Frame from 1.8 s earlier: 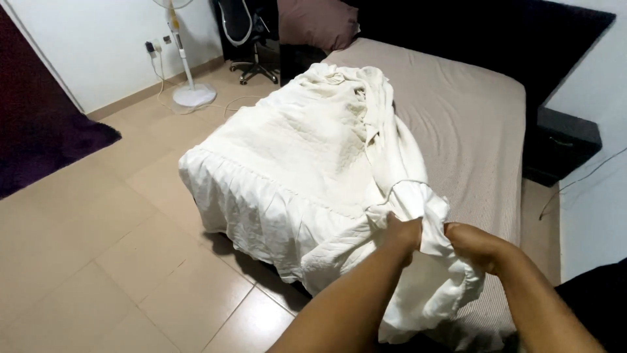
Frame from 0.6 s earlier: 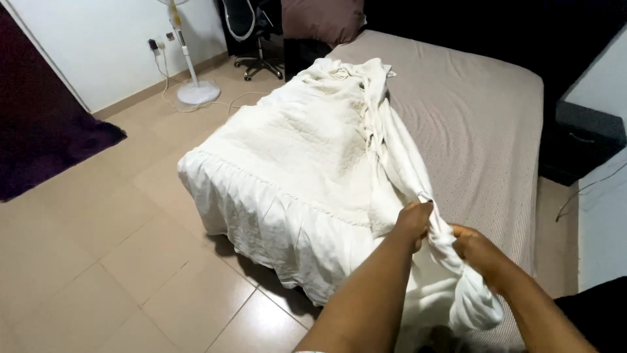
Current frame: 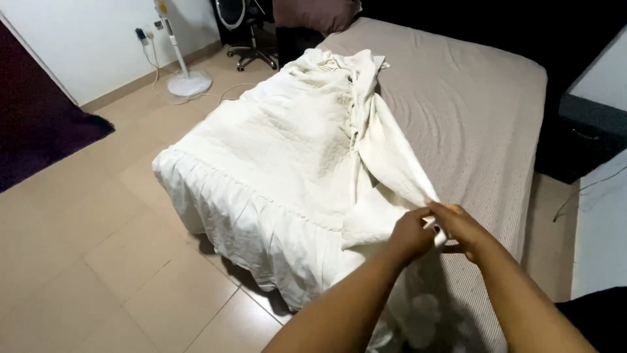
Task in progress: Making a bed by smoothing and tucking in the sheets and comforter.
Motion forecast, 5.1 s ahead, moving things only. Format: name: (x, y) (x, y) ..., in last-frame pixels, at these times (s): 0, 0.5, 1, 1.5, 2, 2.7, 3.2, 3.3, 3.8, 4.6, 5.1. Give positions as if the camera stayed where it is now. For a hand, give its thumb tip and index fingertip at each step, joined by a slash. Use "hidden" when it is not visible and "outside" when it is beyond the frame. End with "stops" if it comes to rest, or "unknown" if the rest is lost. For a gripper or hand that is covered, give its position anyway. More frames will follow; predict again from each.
white quilted bedspread with ruffled edge: (299, 172) (316, 179) (322, 186) (319, 187) (331, 177) (353, 188) (359, 195) (360, 195) (335, 177) stops
left hand: (435, 226)/(433, 212) (448, 288)/(446, 263) (340, 247)/(341, 239) (351, 252)/(352, 245) (336, 262)/(338, 254) (371, 261)/(375, 235) (344, 258)/(350, 236) (334, 257)/(341, 234) (315, 244)/(320, 243) (227, 194)/(231, 195) (200, 158)/(204, 157)
right hand: (428, 203)/(430, 213) (503, 230)/(507, 229) (540, 273)/(544, 266) (479, 270)/(474, 261) (484, 315)/(481, 304) (459, 283)/(463, 274) (481, 331)/(483, 331) (475, 330)/(481, 316) (480, 319)/(486, 318) (377, 229)/(378, 225) (335, 183)/(337, 180)

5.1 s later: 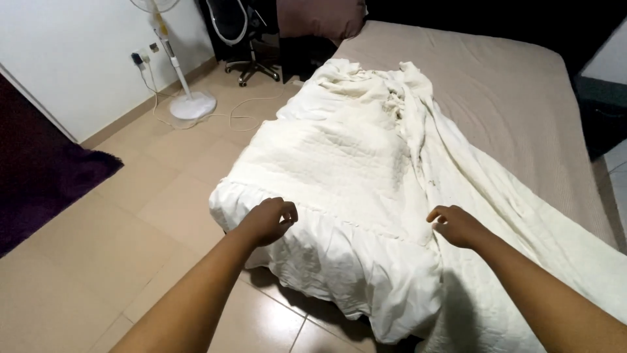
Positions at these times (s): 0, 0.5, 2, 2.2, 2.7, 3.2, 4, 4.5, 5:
white quilted bedspread with ruffled edge: (377, 191) (377, 191) (377, 191) (377, 191) (377, 191) (362, 191) (362, 182) (364, 180) (372, 180)
left hand: (290, 223)/(292, 221) (243, 200)/(245, 198) (235, 173)/(239, 173) (240, 174)/(245, 174) (243, 180)/(249, 179) (236, 172)/(240, 157) (221, 188)/(223, 189) (200, 188)/(204, 189) (221, 164)/(224, 164)
right hand: (434, 227)/(432, 222) (408, 199)/(407, 196) (309, 218)/(315, 218) (304, 222)/(314, 222) (275, 211)/(291, 207) (241, 186)/(246, 191) (227, 189)/(248, 184) (224, 190)/(233, 188) (234, 168)/(244, 169)

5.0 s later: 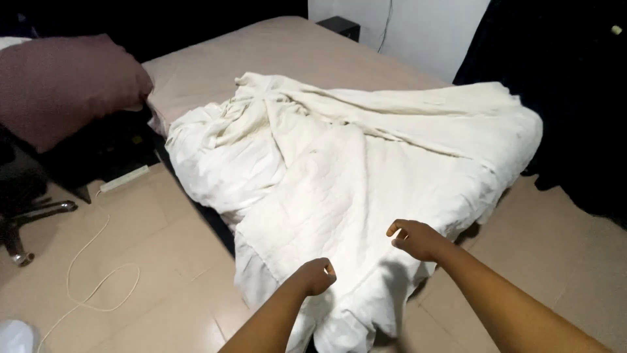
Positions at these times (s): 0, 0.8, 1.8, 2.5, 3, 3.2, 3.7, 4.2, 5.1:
white quilted bedspread with ruffled edge: (348, 181) (348, 181) (348, 181) (348, 181) (348, 181) (348, 181) (348, 181) (434, 117) (441, 110)
left hand: (331, 276)/(327, 275) (419, 208)/(412, 208) (429, 144)/(423, 146) (456, 133)/(449, 136) (461, 119)/(455, 122) (463, 118)/(458, 122) (474, 116)/(467, 119) (497, 111)/(485, 110) (497, 108)/(491, 110)
right hand: (394, 244)/(391, 237) (464, 203)/(458, 196) (488, 120)/(481, 119) (506, 97)/(499, 96) (497, 99)/(487, 96) (497, 101)/(486, 96) (497, 104)/(476, 95) (497, 93)/(478, 89) (504, 91)/(487, 85)

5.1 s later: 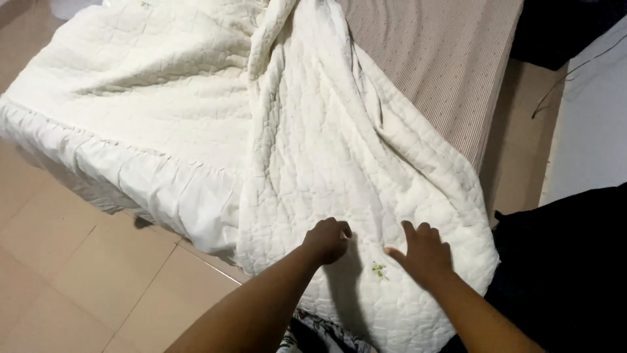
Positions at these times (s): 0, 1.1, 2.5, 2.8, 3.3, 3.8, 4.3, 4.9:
white quilted bedspread with ruffled edge: (255, 132) (265, 136) (243, 99) (243, 99) (243, 99) (243, 99) (243, 99) (254, 89)
left hand: (343, 243)/(347, 238) (298, 277)/(310, 254) (259, 226)/(265, 223) (260, 209)/(265, 205) (268, 225)/(272, 221) (239, 222)/(236, 207) (296, 207)/(294, 202) (320, 206)/(317, 203)
right hand: (389, 251)/(402, 221) (358, 290)/(369, 268) (341, 245)/(346, 231) (363, 230)/(368, 212) (422, 230)/(424, 216) (389, 217)/(386, 203) (349, 219)/(351, 208) (340, 222)/(355, 198)

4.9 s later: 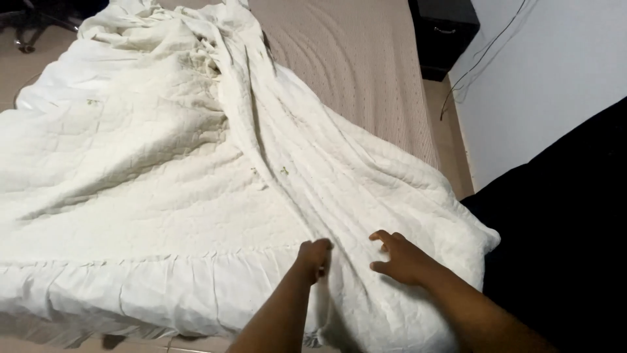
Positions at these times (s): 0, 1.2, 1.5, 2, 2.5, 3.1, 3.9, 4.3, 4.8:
white quilted bedspread with ruffled edge: (225, 172) (252, 171) (261, 150) (248, 167) (270, 189) (273, 212) (254, 227) (248, 226) (247, 214)
left hand: (333, 257)/(330, 256) (314, 203)/(313, 203) (314, 185)/(314, 188) (332, 199)/(329, 201) (334, 270)/(323, 259) (333, 305)/(334, 297) outside outside/(306, 349) (328, 340)/(321, 324)
right hand: (373, 267)/(372, 239) (487, 58)/(479, 39) outside (429, 118)/(421, 104) (414, 271)/(410, 239) (458, 289)/(442, 269) outside/(438, 333) (435, 321)/(435, 284) (445, 310)/(448, 267)

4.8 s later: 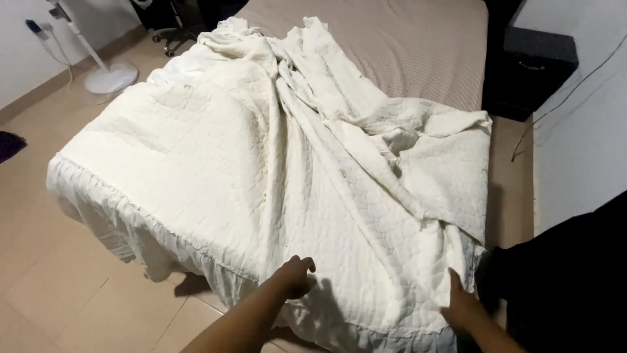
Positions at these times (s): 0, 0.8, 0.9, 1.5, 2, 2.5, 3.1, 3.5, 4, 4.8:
white quilted bedspread with ruffled edge: (279, 176) (291, 170) (293, 169) (267, 168) stops
left hand: (313, 283)/(311, 271) (353, 280)/(349, 270) (353, 278)/(350, 269) (352, 240)/(347, 232) (394, 201)/(390, 194) (424, 198)/(419, 186) (449, 201)/(437, 190) (449, 192)/(436, 180) (441, 197)/(430, 185) (430, 137)/(419, 133)
right hand: (440, 307)/(454, 268) (422, 264)/(422, 248) (424, 261)/(424, 253) (441, 231)/(437, 210) (444, 194)/(446, 170) (446, 213)/(446, 192) (491, 183)/(479, 164) (498, 183)/(484, 166) (490, 188)/(475, 172) (470, 117)/(451, 111)

